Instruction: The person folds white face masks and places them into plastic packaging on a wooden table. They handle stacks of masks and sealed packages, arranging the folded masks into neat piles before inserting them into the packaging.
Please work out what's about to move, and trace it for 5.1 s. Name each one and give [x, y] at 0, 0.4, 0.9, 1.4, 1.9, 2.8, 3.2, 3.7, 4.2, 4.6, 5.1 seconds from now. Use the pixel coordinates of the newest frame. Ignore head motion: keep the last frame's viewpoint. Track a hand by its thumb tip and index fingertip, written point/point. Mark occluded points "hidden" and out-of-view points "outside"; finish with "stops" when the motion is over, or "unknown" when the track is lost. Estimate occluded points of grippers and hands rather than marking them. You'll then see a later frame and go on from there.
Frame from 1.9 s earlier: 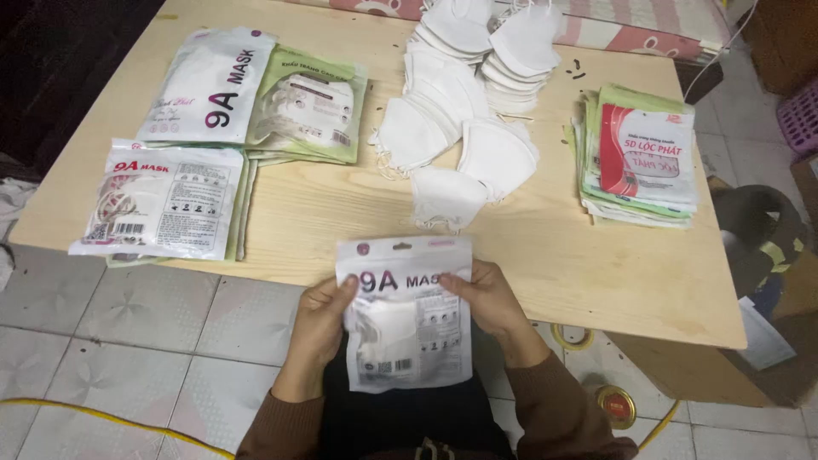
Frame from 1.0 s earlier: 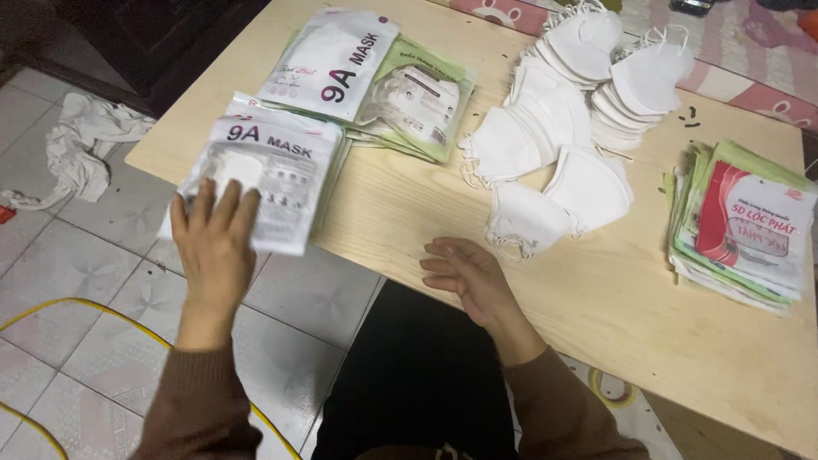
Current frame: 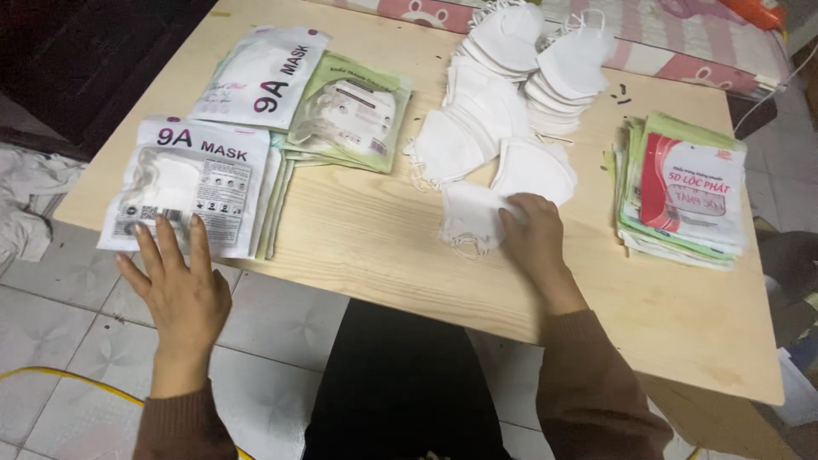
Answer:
stack of white folded masks: [474, 213] [477, 213] [487, 213] [491, 207] [490, 214] [483, 215] [480, 213] [445, 196] [441, 195] [428, 191] [435, 194]
left hand: [200, 278]/[194, 219] [413, 238]/[414, 202] [457, 180]/[463, 171] [470, 157]/[476, 179] [457, 189]/[463, 197] [450, 181]/[460, 182] [462, 181]/[474, 179] [415, 166]/[429, 158] [412, 164]/[429, 156] [398, 163]/[414, 150] [406, 164]/[420, 151]
right hand: [503, 212]/[508, 200] [491, 213]/[506, 188] [517, 200]/[517, 196] [515, 198]/[514, 187] [519, 200]/[517, 191] [511, 202]/[508, 195] [504, 201]/[503, 195] [482, 220]/[494, 189] [474, 220]/[477, 207] [480, 212]/[482, 197] [493, 210]/[500, 192]

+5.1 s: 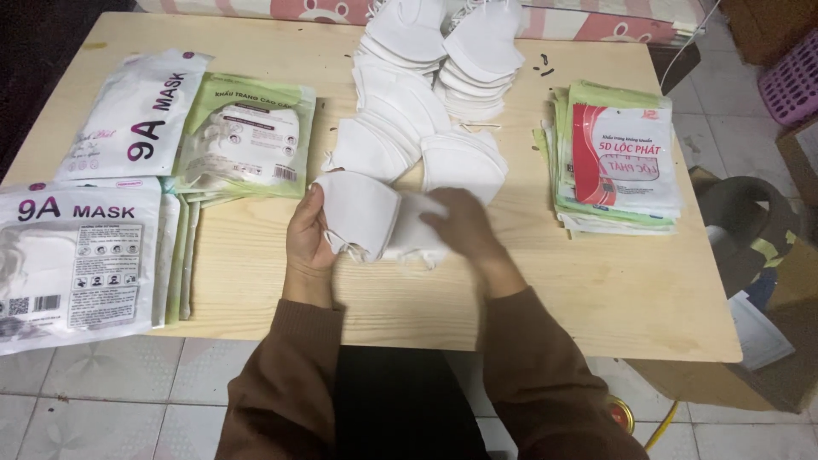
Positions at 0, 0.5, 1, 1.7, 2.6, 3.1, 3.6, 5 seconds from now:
stack of white folded masks: [358, 213] [392, 224] [410, 232] [393, 228] [395, 230] [409, 232] [410, 231] [401, 231]
white folded face mask: [417, 224] [452, 214] [420, 227] [435, 218] [440, 211] [412, 229] hidden hidden
white folded face mask: [463, 164] [463, 164] [463, 164] [463, 164] [463, 164] [463, 164] [458, 164] [421, 207]
left hand: [318, 188]/[333, 170] [369, 197]/[380, 195] [376, 199]/[389, 198] [377, 199]/[388, 195] [382, 201]/[392, 198] [392, 209]/[396, 202] [389, 216]/[374, 173] [375, 198]/[386, 195]
right hand: [424, 217]/[429, 195] [481, 200]/[489, 180] [434, 213]/[435, 200] [450, 199]/[453, 185] [456, 190]/[461, 184] [430, 198]/[432, 192] [465, 195]/[486, 162] [457, 184]/[459, 179]

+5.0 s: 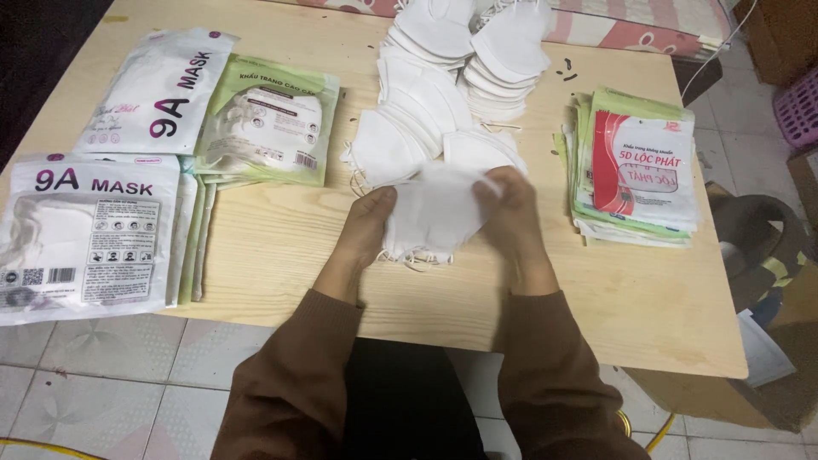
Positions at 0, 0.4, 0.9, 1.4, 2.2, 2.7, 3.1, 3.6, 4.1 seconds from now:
white folded face mask: [445, 204] [433, 220] hidden hidden hidden hidden hidden hidden hidden
white folded face mask: hidden [484, 156] [479, 162] [478, 165] [453, 201] [432, 214] hidden hidden hidden
white folded face mask: hidden hidden hidden hidden hidden [483, 154] [464, 196] [431, 226] hidden
right hand: [479, 184]/[481, 179] [454, 203]/[461, 196] [494, 180]/[516, 156] [498, 184]/[513, 166] [483, 183]/[491, 179] [460, 198]/[466, 192] [481, 185]/[492, 180] [474, 177]/[479, 173] [489, 184]/[512, 155]

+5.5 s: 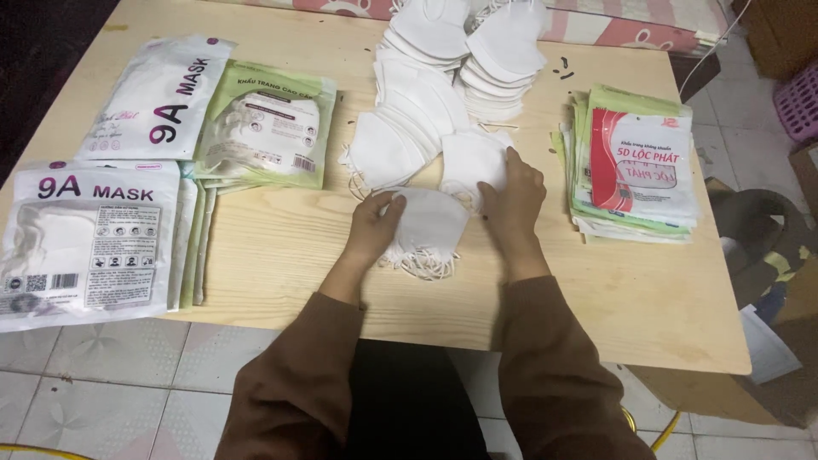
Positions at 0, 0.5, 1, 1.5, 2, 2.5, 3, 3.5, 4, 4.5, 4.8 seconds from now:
white folded face mask: [474, 164] [482, 174] [432, 210] hidden hidden hidden hidden hidden hidden hidden hidden
white folded face mask: hidden hidden [487, 154] [481, 159] [475, 166] [472, 176] [433, 212] hidden hidden hidden hidden
white folded face mask: hidden hidden hidden hidden hidden hidden [484, 154] [476, 158] [473, 165] [490, 167] [443, 208]
left hand: [404, 199]/[408, 198] [394, 193]/[396, 185] [392, 188]/[401, 182] [395, 192]/[401, 186] [391, 192]/[399, 187] [390, 194]/[398, 191] [395, 190]/[405, 187] [395, 194]/[404, 188] [396, 192]/[403, 187] [398, 193]/[406, 190] [390, 192]/[400, 190]
right hand: [486, 186]/[513, 152] [510, 166]/[514, 165] [455, 190]/[456, 186] [483, 177]/[518, 144] [506, 169]/[508, 167] [491, 171]/[494, 170] [464, 198]/[465, 196] [484, 174]/[489, 169] [496, 170]/[505, 164] [529, 163]/[538, 163] [465, 191]/[468, 183]

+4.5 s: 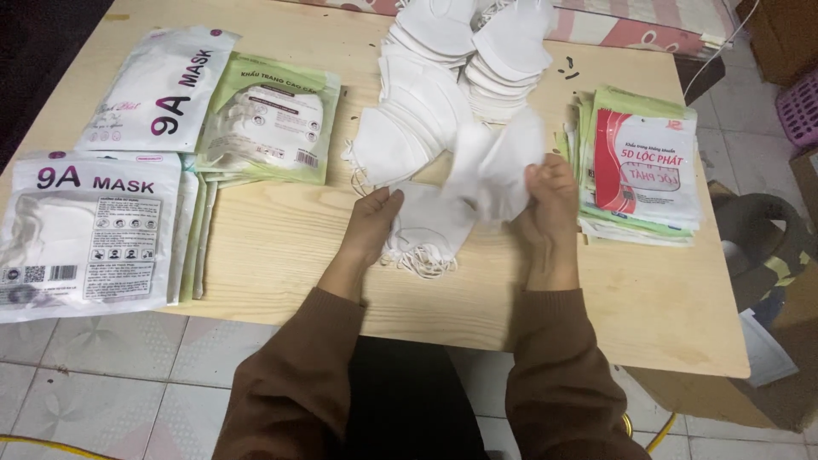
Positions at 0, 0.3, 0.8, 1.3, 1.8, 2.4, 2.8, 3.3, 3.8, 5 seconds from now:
white folded face mask: [496, 169] [447, 209] [440, 208] [435, 206] [431, 213] hidden hidden hidden hidden hidden
white folded face mask: hidden hidden hidden hidden [487, 153] [488, 154] [488, 156] [497, 154] [441, 199] [431, 206]
left hand: [402, 193]/[410, 190] [394, 192]/[405, 190] [399, 190]/[410, 189] [397, 189]/[407, 188] [401, 189]/[409, 189] [407, 195]/[411, 185] [412, 210]/[419, 194] [405, 208]/[417, 198] [403, 183]/[418, 187] [399, 188]/[407, 190]
right hand: [535, 166]/[545, 165] [470, 193]/[473, 184] [469, 193]/[472, 186] [465, 191]/[467, 182] [459, 195]/[461, 184] [490, 174]/[527, 143] [502, 164]/[529, 146] [529, 155]/[532, 149] [476, 184]/[480, 171] [465, 191]/[465, 189]

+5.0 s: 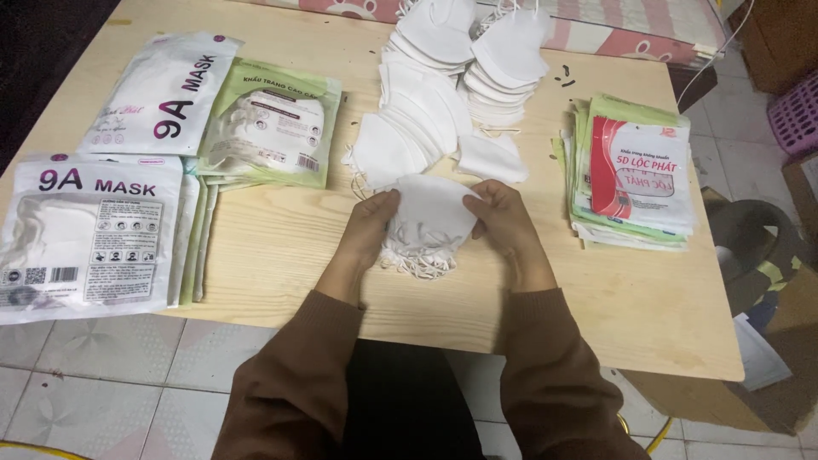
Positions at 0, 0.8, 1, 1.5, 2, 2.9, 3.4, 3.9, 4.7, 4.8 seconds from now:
stack of white folded masks: [426, 234] [440, 222] [434, 221] [433, 233] stops
white folded face mask: [491, 157] [489, 161] [495, 160] [446, 204] [439, 219] hidden hidden hidden hidden hidden
white folded face mask: hidden hidden hidden [492, 163] [492, 163] [519, 159] [441, 218] hidden hidden hidden
left hand: [400, 196]/[408, 198] [416, 203]/[419, 191] [398, 195]/[408, 189] [405, 196]/[418, 192] [415, 199]/[423, 193] [410, 202]/[416, 196] [407, 198]/[419, 194] [413, 203]/[417, 196] [417, 219]/[428, 206] [418, 220]/[427, 205]
right hand: [465, 199]/[465, 197] [499, 170]/[529, 143] [520, 167]/[524, 163] [466, 194]/[470, 188] [457, 210]/[460, 205] [529, 173]/[532, 166] [454, 217]/[453, 210] [488, 185]/[498, 167] [497, 182]/[498, 179] [499, 181]/[499, 181]

